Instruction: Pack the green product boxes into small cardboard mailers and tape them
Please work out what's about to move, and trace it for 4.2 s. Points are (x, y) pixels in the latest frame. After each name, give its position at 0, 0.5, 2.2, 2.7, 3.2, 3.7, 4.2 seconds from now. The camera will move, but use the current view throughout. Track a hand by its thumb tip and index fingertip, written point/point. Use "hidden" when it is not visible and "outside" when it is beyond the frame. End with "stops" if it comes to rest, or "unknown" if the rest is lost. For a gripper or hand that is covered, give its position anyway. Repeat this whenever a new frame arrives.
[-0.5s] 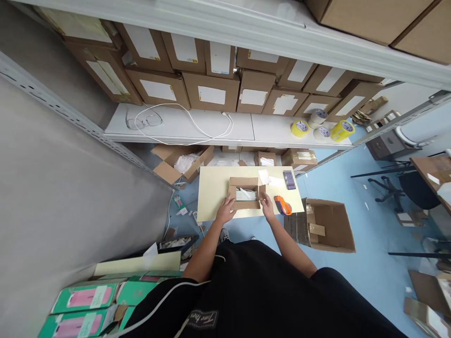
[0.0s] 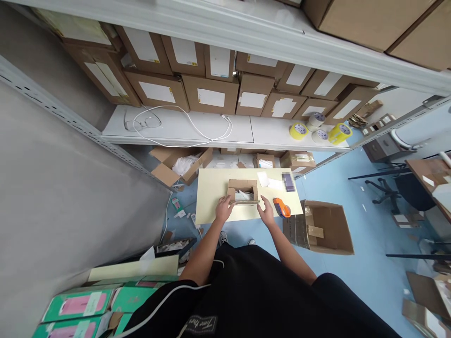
small cardboard mailer box: (244, 193) (245, 192) (259, 194) (259, 194) (267, 196) stops
orange and blue tape dispenser: (281, 207) (281, 207) hidden (271, 191) (270, 194) (273, 192) (280, 198)
left hand: (234, 203)/(231, 195) (235, 199)/(236, 179) (253, 201)/(254, 193) (257, 201)/(256, 193) (272, 186)/(270, 187) (268, 182)/(269, 183) (257, 177)/(256, 178)
right hand: (259, 204)/(260, 195) (255, 216)/(254, 201) unknown

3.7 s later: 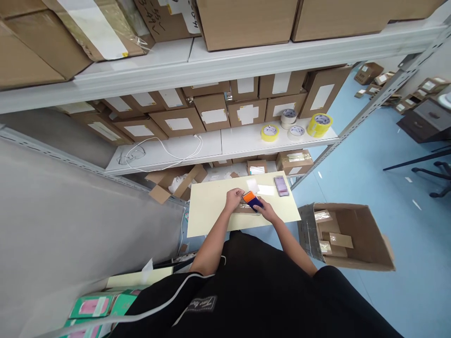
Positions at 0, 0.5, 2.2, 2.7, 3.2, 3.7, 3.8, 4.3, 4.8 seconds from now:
small cardboard mailer box: (245, 207) (245, 207) (248, 207) (250, 205) (239, 201) (229, 200) (232, 201) (249, 202) (232, 201)
orange and blue tape dispenser: (253, 201) (261, 206) (250, 200) (267, 204) (256, 201) (233, 198) (237, 198) (286, 210) (244, 201)
left hand: (242, 191)/(244, 193) (226, 188)/(228, 190) (234, 200)/(236, 201) (239, 199)/(239, 200) (227, 196)/(227, 199) (224, 191)/(225, 192) (227, 192)/(228, 194) (242, 195)/(243, 196) (216, 194)/(216, 195)
right hand: (255, 206)/(254, 202) (260, 209)/(261, 206) (251, 202)/(256, 202) (266, 204)/(273, 204) (256, 202)/(265, 204) (235, 196)/(242, 200) (238, 197)/(245, 201) (285, 209)/(293, 214) (245, 201)/(251, 203)

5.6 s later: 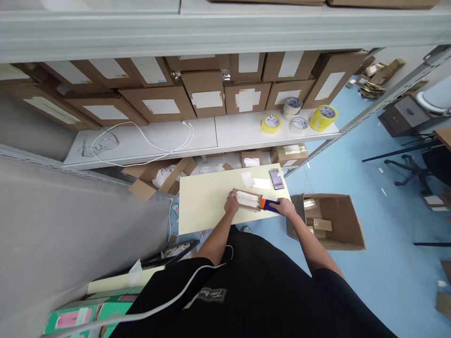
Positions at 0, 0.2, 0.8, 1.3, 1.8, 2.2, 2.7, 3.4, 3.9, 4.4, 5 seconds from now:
small cardboard mailer box: (247, 200) (247, 201) (230, 196) (232, 195) (226, 197) (234, 199) (238, 200) (240, 198) (241, 197) (241, 196) (232, 197)
orange and blue tape dispenser: (270, 206) (277, 208) (235, 195) (245, 195) (238, 199) (241, 201) (249, 197) (255, 208) (256, 207) (255, 207) (244, 199)
left hand: (235, 195)/(233, 193) (235, 195)/(232, 193) (221, 188)/(219, 188) (224, 189)/(221, 187) (217, 192)/(218, 192) (226, 198)/(219, 191) (239, 196)/(235, 190) (234, 195)/(232, 189) (235, 194)/(233, 188) (233, 194)/(232, 188) (229, 188)/(224, 190)
right hand: (271, 204)/(277, 207) (277, 207)/(283, 211) (236, 197)/(243, 194) (246, 195)/(253, 195) (239, 198)/(246, 198) (242, 200)/(247, 198) (248, 197)/(250, 192) (258, 207)/(263, 209) (258, 207)/(264, 210) (257, 207)/(265, 213) (246, 198)/(253, 201)

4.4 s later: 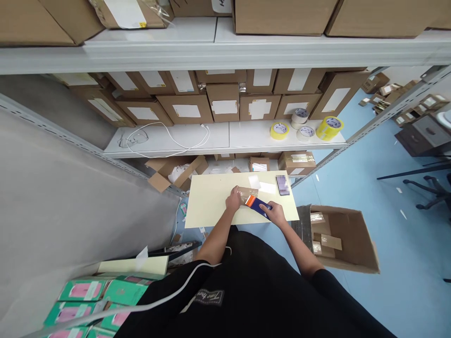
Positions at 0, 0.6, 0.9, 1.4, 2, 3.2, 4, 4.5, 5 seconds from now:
orange and blue tape dispenser: (258, 205) (249, 197) (249, 202) (272, 211) (282, 212) hidden (276, 207) stops
left hand: (238, 192)/(238, 187) (235, 186)/(230, 188) (236, 187)/(230, 189) (234, 185)/(228, 186) (236, 185)/(230, 187) (236, 185)/(231, 187) stops
right hand: (260, 204)/(268, 212) (250, 196)/(257, 200) (252, 200)/(258, 207) (272, 209)/(280, 217) (284, 211)/(291, 216) unknown

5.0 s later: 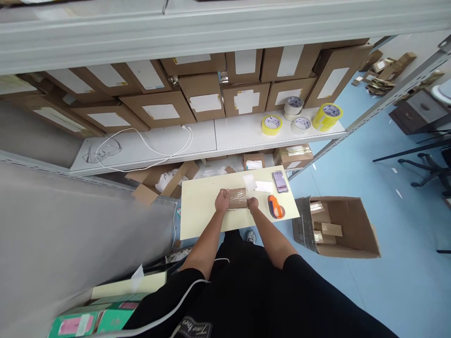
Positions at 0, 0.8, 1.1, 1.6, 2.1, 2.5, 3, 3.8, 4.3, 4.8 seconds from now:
small cardboard mailer box: (236, 198) (233, 197) (236, 197) (231, 194) (231, 193) (232, 192) (231, 191) (228, 193) stops
strip of white shipping labels: (259, 185) (259, 185) (259, 185) (259, 185) (259, 185) (259, 185) (259, 185) (258, 186) (265, 193) (259, 193)
left hand: (227, 190)/(228, 193) (226, 189)/(226, 192) (228, 188)/(226, 194) (225, 202)/(217, 193) (234, 207)/(228, 195) (232, 207)/(228, 192) (233, 205)/(228, 193) (231, 208)/(226, 195) (262, 202)/(259, 189) (241, 194)/(236, 185)

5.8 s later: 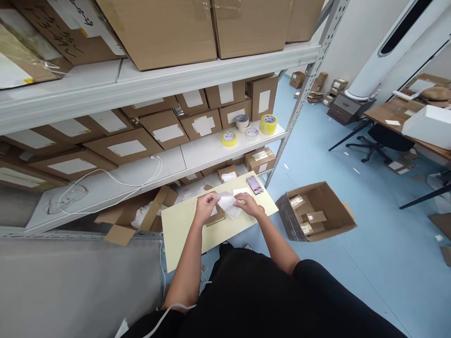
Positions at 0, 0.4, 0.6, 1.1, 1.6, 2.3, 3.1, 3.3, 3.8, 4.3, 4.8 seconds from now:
strip of white shipping labels: (235, 203) (235, 205) (235, 203) (237, 186) (240, 188) (241, 193) stops
single white shipping label: (225, 200) (220, 197) (206, 192) (188, 194) (188, 195) (213, 199) (210, 198) (212, 199) (212, 202) (214, 208) (222, 215)
left hand: (220, 197)/(220, 197) (214, 195)/(212, 195) (199, 192)/(197, 193) (181, 197)/(182, 198) (184, 199)/(184, 200) (218, 204)/(216, 203) (211, 200)/(211, 199) (214, 201)/(213, 200) (213, 204)/(212, 203) (219, 207)/(210, 201) (227, 216)/(229, 213)
right hand: (233, 204)/(233, 203) (230, 200)/(231, 201) (232, 195)/(233, 197) (244, 174)/(244, 175) (245, 178)/(246, 181) (217, 197)/(219, 200) (226, 204)/(225, 207) (227, 206)/(227, 209) (226, 209)/(228, 213) (226, 212)/(228, 215) (225, 214)/(226, 215)

